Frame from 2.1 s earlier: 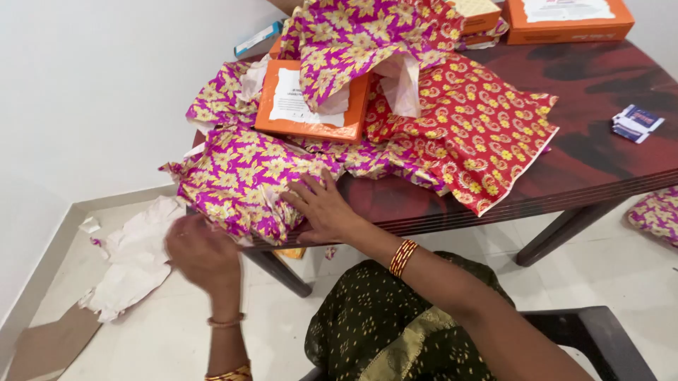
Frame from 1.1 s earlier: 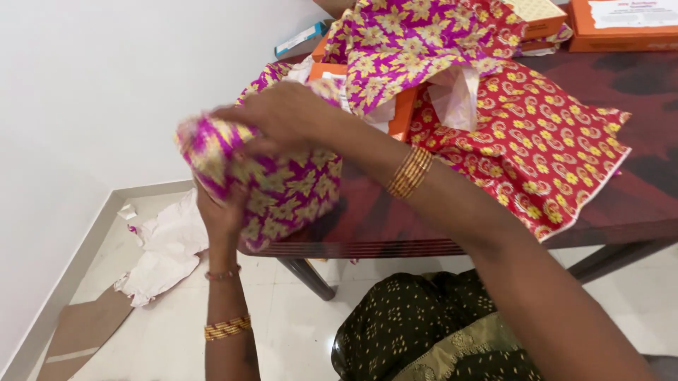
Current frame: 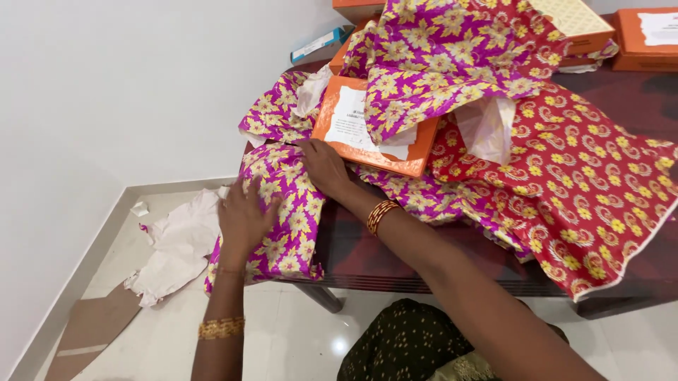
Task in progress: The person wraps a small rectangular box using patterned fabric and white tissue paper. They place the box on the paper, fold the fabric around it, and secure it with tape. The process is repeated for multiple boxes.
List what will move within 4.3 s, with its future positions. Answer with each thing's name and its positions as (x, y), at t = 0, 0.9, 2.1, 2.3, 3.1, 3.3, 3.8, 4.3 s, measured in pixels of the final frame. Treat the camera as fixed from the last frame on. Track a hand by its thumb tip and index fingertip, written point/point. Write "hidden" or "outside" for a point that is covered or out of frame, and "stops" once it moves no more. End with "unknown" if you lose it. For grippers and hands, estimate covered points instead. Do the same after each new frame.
orange box with white label: (374, 125) (376, 123) (539, 14) outside (653, 22) stops
small purple floral wrapping sheet: (445, 64) (463, 60) (608, 20) (665, 18) outside outside outside outside
left hand: (279, 199)/(254, 176) (387, 227)/(379, 205) (411, 217)/(400, 194) (411, 218)/(400, 195) (415, 214)/(403, 193) (417, 216)/(406, 194) (416, 216)/(405, 194) (421, 220)/(409, 195)
right hand: (304, 158)/(300, 144) (470, 138)/(474, 121) (630, 46)/(609, 45) (628, 37)/(609, 40) (554, 223)/(539, 157) (598, 198)/(611, 135) (656, 94)/(673, 66) outside

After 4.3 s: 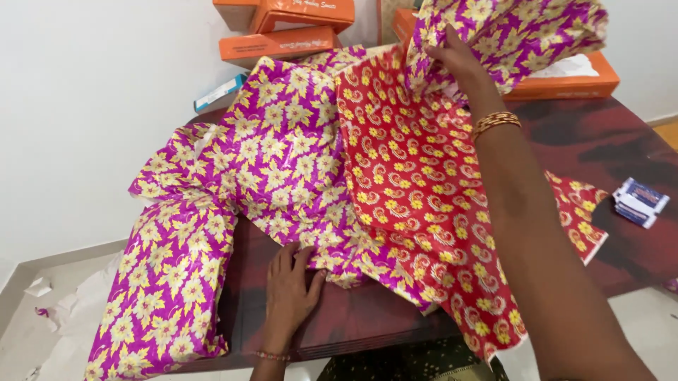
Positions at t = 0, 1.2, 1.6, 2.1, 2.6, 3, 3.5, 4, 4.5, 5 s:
small purple floral wrapping sheet: (503, 37) (389, 85) stops
red paisley wrapping sheet: (434, 196) (487, 208) (557, 139) (572, 22) (491, 82) (530, 124) stops
large white-backed purple floral wrapping sheet: (302, 190) (302, 190) (377, 239) (367, 234) (367, 234) (383, 245) (505, 152) (496, 195) (430, 270) (415, 333)
left hand: (324, 272)/(310, 248) (320, 272)/(315, 254) (334, 287)/(325, 277) (334, 289)/(327, 278) (330, 292)/(325, 280) (323, 272)/(320, 262) (368, 279)/(345, 261) (415, 303)/(408, 273) (245, 265)/(225, 247) (317, 304)/(294, 278)
right hand: (426, 48)/(447, 20) (462, 246)/(434, 206) outside/(676, 94) (582, 9)/outside (459, 113)/(451, 72) (370, 296)/(346, 244) outside (622, 198)/(607, 187) (561, 365)/(548, 351) (430, 272)/(434, 236)

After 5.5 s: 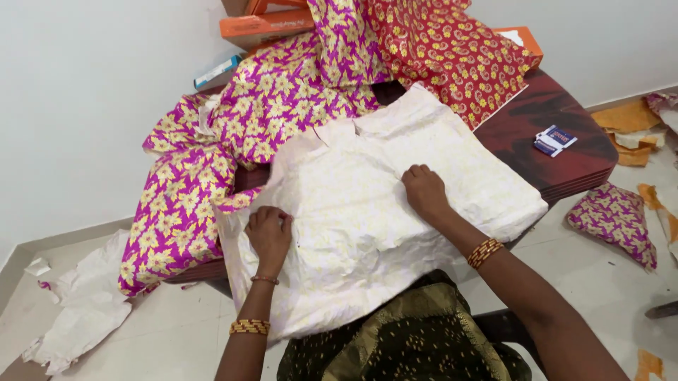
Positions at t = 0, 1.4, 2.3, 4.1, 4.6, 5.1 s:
large white-backed purple floral wrapping sheet: (371, 212) (347, 145) (365, 158) stops
cream and orange box with flower logo: (278, 5) (278, 5) (278, 5) hidden hidden (259, 12)
left hand: (290, 220)/(284, 216) (244, 142)/(244, 145) (325, 178)/(309, 161) (326, 178)/(309, 160) (326, 180)/(310, 163) (329, 179)/(313, 164)
right hand: (409, 181)/(406, 179) (464, 110)/(459, 105) (406, 156)/(412, 138) unknown

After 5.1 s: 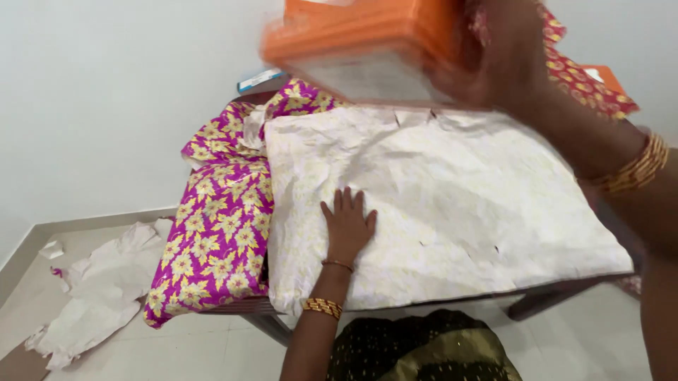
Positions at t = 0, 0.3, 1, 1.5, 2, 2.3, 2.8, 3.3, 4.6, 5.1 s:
cream and orange box with flower logo: (376, 53) (451, 202) (429, 208) (429, 204) (425, 208) stops
small blue and white packet: (655, 213) (655, 213) (655, 213) (655, 213) (655, 213) (655, 213) (627, 216) (419, 201) (388, 189) (386, 214)
left hand: (372, 213)/(358, 193) (355, 199)/(354, 191) (384, 217)/(375, 205) (384, 216)/(374, 197) (378, 215)/(371, 217) (372, 211)/(366, 217) (375, 207)/(368, 215) (376, 205)/(373, 188) (373, 210)/(376, 204) (368, 204)/(361, 215)
right hand: (436, 65)/(454, 9) (426, 260)/(413, 245) (471, 213)/(470, 192) (465, 232)/(468, 196) (478, 215)/(478, 198) (585, 204)/(605, 185) (635, 214)/(638, 210) (440, 174)/(436, 167) (382, 188)/(382, 171) (373, 207)/(370, 201)

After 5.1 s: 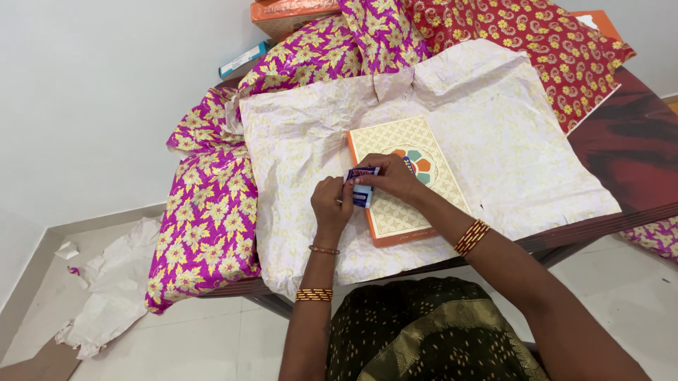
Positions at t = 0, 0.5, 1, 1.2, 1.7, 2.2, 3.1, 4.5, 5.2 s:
small blue and white packet: (361, 185) (363, 188) (364, 190) (364, 190) (361, 187) (576, 107) (627, 163) stops
left hand: (350, 179)/(345, 191) (352, 180)/(346, 193) (354, 181)/(347, 193) (354, 181)/(348, 192) (350, 181)/(345, 183) (370, 186)/(362, 170) (354, 183)/(351, 167) stops
right hand: (356, 182)/(353, 177) (359, 176)/(358, 173) (359, 177)/(357, 174) (360, 177)/(358, 173) (357, 182)/(353, 143) (605, 103)/(655, 77) (425, 206)/(395, 202) (382, 151)/(363, 129) (440, 143)/(429, 129)

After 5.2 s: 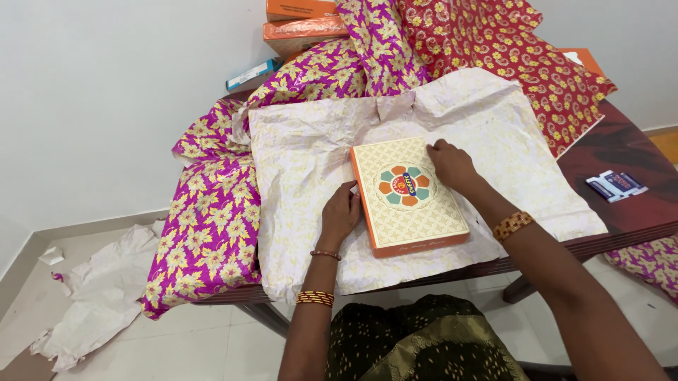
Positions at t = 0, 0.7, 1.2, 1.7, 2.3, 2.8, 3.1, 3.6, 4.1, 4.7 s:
large white-backed purple floral wrapping sheet: (415, 185) (415, 185) (415, 185) (415, 185) (419, 187) (455, 179) (462, 176) (461, 179) (455, 173) (457, 182)
cream and orange box with flower logo: (409, 195) (403, 189) (404, 188) (405, 191) (404, 190) (404, 189) (418, 169) (448, 227) stops
left hand: (357, 194)/(354, 182) (354, 190)/(352, 179) (353, 190)/(351, 181) (327, 206)/(316, 192) (264, 198)/(258, 195) (350, 147)/(345, 145) (415, 179)/(424, 171) (429, 206)/(429, 176) (440, 207)/(431, 180) (396, 161)/(389, 140)
right hand: (439, 159)/(429, 145) (462, 241)/(443, 220) (388, 257)/(371, 236) (376, 244)/(379, 238) (380, 249)/(371, 231) (380, 250)/(375, 235) (398, 255)/(395, 241) (367, 213)/(354, 199) (380, 163)/(377, 131) (395, 151)/(402, 132)

